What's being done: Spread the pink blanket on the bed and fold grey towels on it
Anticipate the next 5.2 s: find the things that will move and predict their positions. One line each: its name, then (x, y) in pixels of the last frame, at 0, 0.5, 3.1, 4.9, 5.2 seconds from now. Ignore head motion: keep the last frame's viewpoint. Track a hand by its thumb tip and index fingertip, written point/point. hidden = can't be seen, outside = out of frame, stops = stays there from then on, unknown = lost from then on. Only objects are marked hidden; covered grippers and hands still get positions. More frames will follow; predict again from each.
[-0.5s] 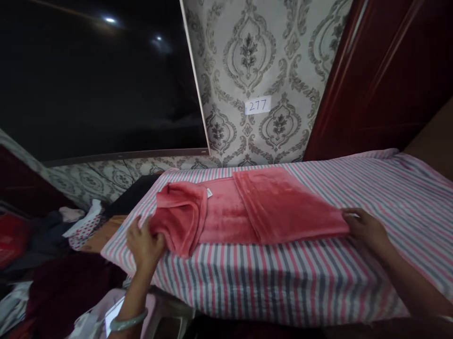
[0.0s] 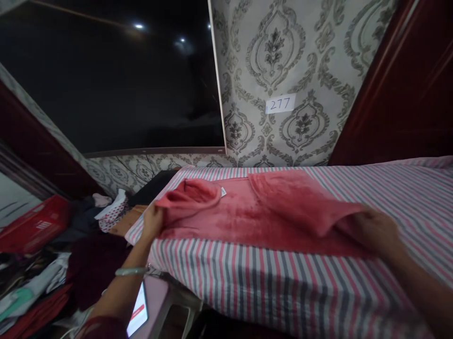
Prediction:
coral pink fleece blanket: (261, 216) (267, 219) hidden (352, 210) (352, 210)

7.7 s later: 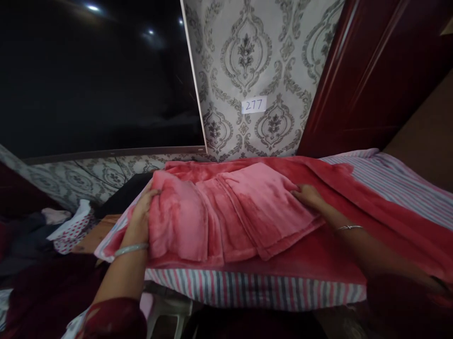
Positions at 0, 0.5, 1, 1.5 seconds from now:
light pink fleece blanket: (226, 215) (241, 213) (238, 213) (261, 215)
left hand: (162, 185)/(162, 180) (171, 195)/(168, 192) (166, 219)/(164, 205) (190, 252)/(189, 237)
right hand: (294, 189)/(295, 189) (338, 208)/(334, 205) (322, 217)/(306, 212) (384, 251)/(379, 222)

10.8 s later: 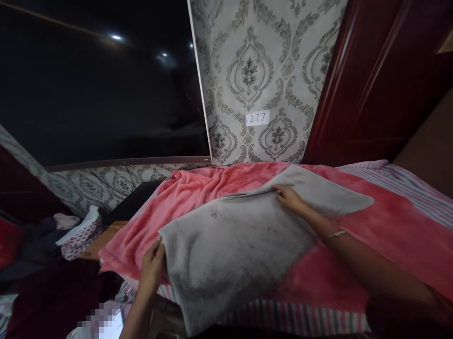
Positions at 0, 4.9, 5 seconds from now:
grey towel with red emblem: (244, 240) (270, 221) (270, 221)
left hand: (166, 239)/(166, 243) (259, 237)/(262, 229) (256, 232)/(258, 223)

